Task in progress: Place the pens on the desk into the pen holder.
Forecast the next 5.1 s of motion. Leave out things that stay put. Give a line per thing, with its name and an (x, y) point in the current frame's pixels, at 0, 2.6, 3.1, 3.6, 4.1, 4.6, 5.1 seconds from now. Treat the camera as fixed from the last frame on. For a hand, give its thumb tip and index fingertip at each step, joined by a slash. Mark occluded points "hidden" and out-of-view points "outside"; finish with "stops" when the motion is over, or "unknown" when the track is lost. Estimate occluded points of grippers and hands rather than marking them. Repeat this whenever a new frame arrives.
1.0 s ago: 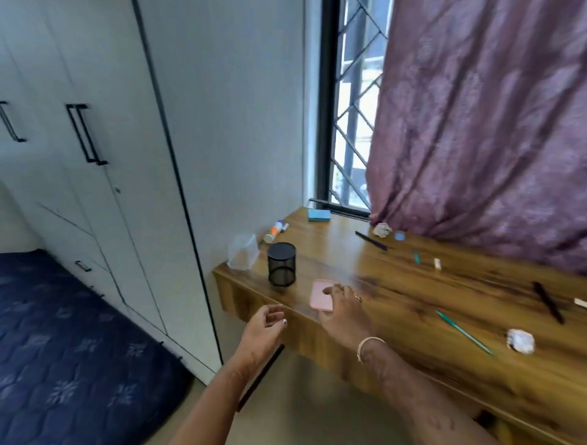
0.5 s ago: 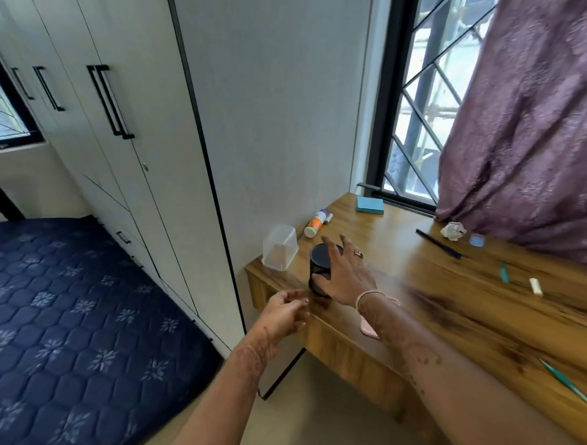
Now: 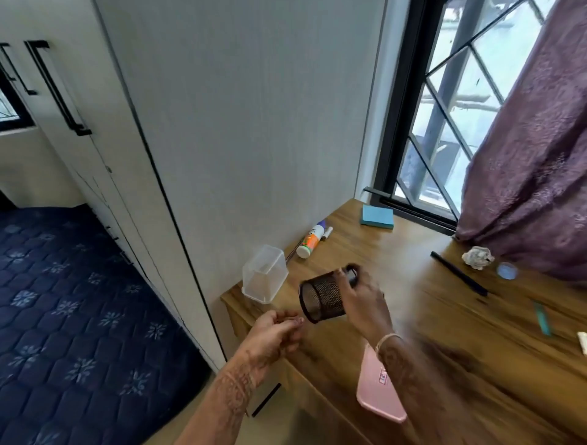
black mesh pen holder: (326, 296) (284, 254) (327, 257) (406, 292) (412, 266) (436, 265) (491, 293)
thin gray pen: (292, 254) (291, 220) (356, 177) (423, 272) (429, 257) hidden hidden
black pen with blue cap: (460, 273) (460, 273) (460, 273) (460, 273) (456, 270) (516, 254) (517, 289)
left hand: (305, 322)/(300, 315) (295, 281)/(291, 245) (340, 276)/(335, 244) (419, 312)/(398, 278) (423, 294)/(407, 264) (444, 297)/(435, 263) (503, 330)/(497, 288)
right hand: (338, 269)/(346, 267) (300, 239)/(291, 234) (362, 175)/(380, 153) (416, 255)/(422, 258) (477, 283)/(484, 281) (532, 253)/(540, 254) (525, 279)/(532, 279)

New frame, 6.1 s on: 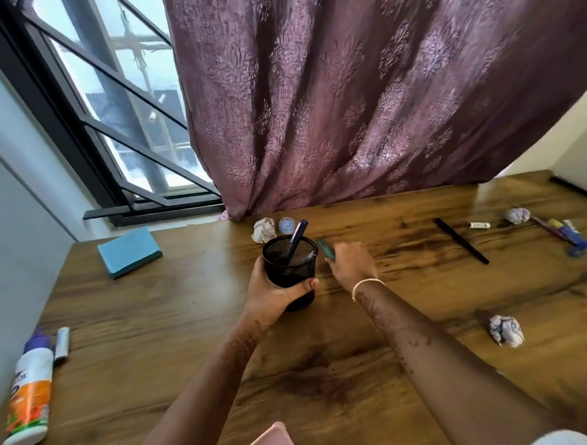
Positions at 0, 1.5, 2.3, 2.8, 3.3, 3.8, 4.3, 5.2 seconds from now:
black mesh pen holder: (291, 273) (396, 321) (463, 362) (499, 333) (459, 271) (451, 264) (520, 284) (534, 254)
black pen with blue cap: (294, 243) (411, 297) (476, 325) (513, 301) (466, 246) (457, 241) (527, 253) (547, 228)
teal pen: hidden (470, 376) outside outside (524, 248) (507, 240) outside outside
long black pen: (461, 240) (461, 240) (461, 240) (461, 240) (469, 244) (472, 238) (552, 235) (545, 237)
left hand: (316, 286)/(286, 254) (436, 349)/(387, 294) (514, 395)/(440, 327) (555, 363)/(476, 303) (500, 286)/(445, 250) (489, 278)/(437, 245) (570, 309)/(503, 260) (579, 273)/(521, 233)
right hand: (330, 256)/(335, 251) (459, 352)/(461, 341) (543, 323)/outside outside/(561, 290) (490, 262)/(489, 261) (506, 242)/(503, 244) outside outside

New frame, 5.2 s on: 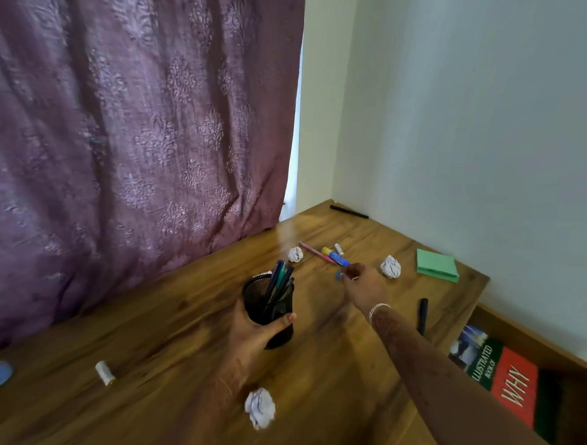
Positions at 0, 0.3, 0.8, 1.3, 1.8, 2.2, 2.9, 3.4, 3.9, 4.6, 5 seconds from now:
black mesh pen holder: (270, 310) (276, 296) (277, 286) (278, 286) (295, 297) (328, 315) (350, 331) (345, 332) (331, 321) (293, 305) (291, 299)
black pen with blue cap: (274, 279) (280, 270) (281, 261) (283, 262) (311, 274) (336, 285) (354, 299) (347, 300) (323, 289) (292, 274) (291, 270)
teal pen: (280, 281) (285, 272) (286, 265) (288, 264) (304, 271) (343, 288) (362, 300) (355, 301) (339, 299) (299, 276) (297, 272)
long black pen: (283, 284) (288, 275) (289, 266) (291, 267) (310, 274) (348, 290) (367, 305) (360, 305) (336, 292) (304, 276) (302, 272)
pink pen: (316, 252) (316, 252) (312, 258) (314, 252) (303, 254) (326, 288) (339, 300) (333, 302) (320, 290) (281, 278) (279, 273)
thick dark pen: (422, 317) (422, 317) (422, 317) (422, 317) (422, 317) (422, 317) (420, 316) (407, 296) (360, 261) (313, 280) (310, 276)
left hand: (297, 321)/(265, 287) (299, 307)/(271, 279) (300, 295)/(275, 272) (303, 292)/(276, 272) (319, 305)/(292, 282) (358, 331)/(325, 295) (384, 354)/(343, 307) (375, 350)/(335, 311) (363, 338)/(319, 303) (319, 313)/(283, 288) (314, 307)/(279, 279)
right hand: (343, 273)/(345, 270) (327, 258)/(323, 252) (326, 258)/(327, 254) (329, 256)/(326, 254) (310, 243)/(311, 240) (345, 256)/(344, 260) (418, 324)/(423, 307) (405, 301)/(418, 280) (341, 280)/(348, 263) (346, 246)/(341, 247) (343, 285)/(335, 272)

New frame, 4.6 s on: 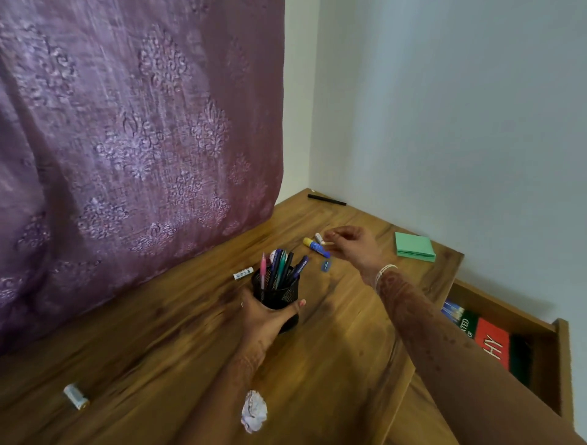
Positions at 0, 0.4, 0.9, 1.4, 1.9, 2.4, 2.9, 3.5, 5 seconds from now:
black mesh pen holder: (277, 299) (274, 292) (313, 300) (457, 362) (511, 371) (426, 291) (378, 238) (375, 209) (424, 271)
black pen with blue cap: (274, 268) (272, 264) (309, 270) (427, 317) (463, 323) (391, 261) (346, 221) (343, 201) (384, 245)
teal pen: (282, 269) (279, 265) (315, 272) (385, 295) (471, 323) (397, 261) (351, 220) (347, 200) (389, 244)
long black pen: (287, 269) (284, 265) (321, 272) hidden hidden hidden hidden hidden hidden
pink pen: (263, 273) (260, 266) (300, 274) (439, 330) (492, 344) (408, 270) (363, 221) (363, 194) (412, 249)
thick dark pen: (296, 272) (293, 268) (331, 274) (356, 269) (382, 264) (406, 260) (358, 219) (352, 201) hidden
slim black pen: (327, 200) (327, 200) (327, 200) (327, 200) (327, 200) (327, 200) (327, 200) (328, 198) (392, 242)
left hand: (305, 305)/(266, 283) (299, 299)/(261, 274) (340, 309)/(298, 282) (480, 361)/(413, 337) (518, 364)/(449, 346) (435, 289)/(377, 279) (380, 239)/(340, 237) (371, 216)/(339, 213) (419, 272)/(374, 265)
right hand: (327, 234)/(323, 237) (326, 274)/(317, 261) (355, 253)/(360, 250) (456, 328)/(451, 320) (507, 330)/(499, 327) (440, 245)/(443, 242) (377, 220)/(371, 210) (346, 206)/(340, 203) (422, 220)/(409, 226)

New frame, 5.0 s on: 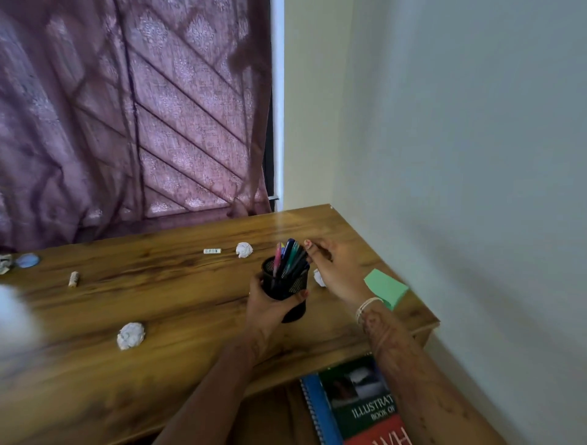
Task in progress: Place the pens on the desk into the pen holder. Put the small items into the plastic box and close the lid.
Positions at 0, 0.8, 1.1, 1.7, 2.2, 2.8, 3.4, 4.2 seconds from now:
black mesh pen holder: (285, 287) (365, 299) (409, 300) (416, 297) (418, 294) (419, 293) (411, 303) hidden
black pen with blue cap: (286, 257) (364, 267) (410, 270) (417, 270) (417, 267) (419, 267) hidden hidden
teal pen: (293, 259) (371, 268) (416, 272) (422, 274) (422, 271) (425, 270) hidden hidden
pink pen: (278, 261) (358, 269) (405, 268) (412, 268) (413, 268) (415, 267) (406, 275) hidden
thick dark pen: hidden (382, 273) (429, 279) (436, 284) (433, 279) (435, 277) hidden hidden
left hand: (307, 295)/(274, 273) (386, 306)/(361, 277) (426, 312)/(401, 285) (424, 315)/(407, 280) (415, 310)/(394, 282) (413, 314)/(394, 286) (292, 312)/(283, 297) outside
right hand: (306, 240)/(299, 243) (390, 303)/(385, 296) (436, 308)/(430, 299) (434, 311)/(435, 297) (432, 310)/(432, 305) (426, 313)/(431, 310) (340, 311)/(343, 309) outside

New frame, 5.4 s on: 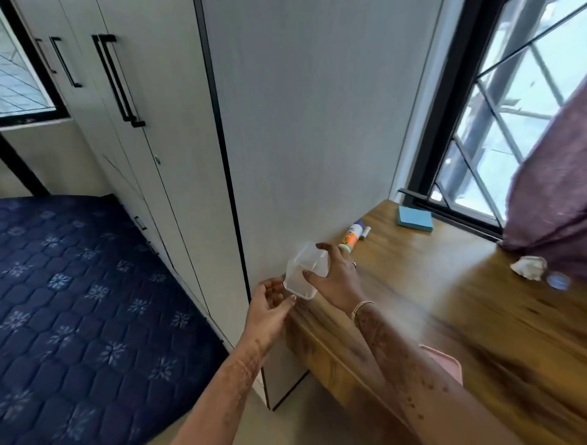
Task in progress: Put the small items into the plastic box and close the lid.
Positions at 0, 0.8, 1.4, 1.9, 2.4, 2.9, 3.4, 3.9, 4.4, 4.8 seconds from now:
clear plastic box: (306, 271) (356, 227) (345, 224) (348, 212) (346, 220) (343, 214) (332, 224) (366, 240) (448, 277) (571, 309)
small white battery: (365, 233) (365, 233) (365, 233) (365, 233) (365, 233) (367, 231) (381, 233) (397, 266) (468, 305) (535, 342)
left hand: (295, 296)/(284, 280) (345, 285)/(316, 241) (354, 270)/(352, 239) (354, 261)/(340, 237) (342, 266)/(331, 241) (344, 264)/(333, 235) (337, 273)/(327, 243) (381, 294)/(372, 256) (444, 337)/(441, 292) (519, 364)/(510, 312)
right hand: (304, 272)/(318, 246) (387, 241)/(350, 250) (383, 268)/(356, 267) (380, 239)/(383, 234) (368, 237)/(372, 227) (362, 235)/(363, 225) (380, 236)/(377, 228) (394, 264)/(398, 260) (466, 305)/(470, 304) outside

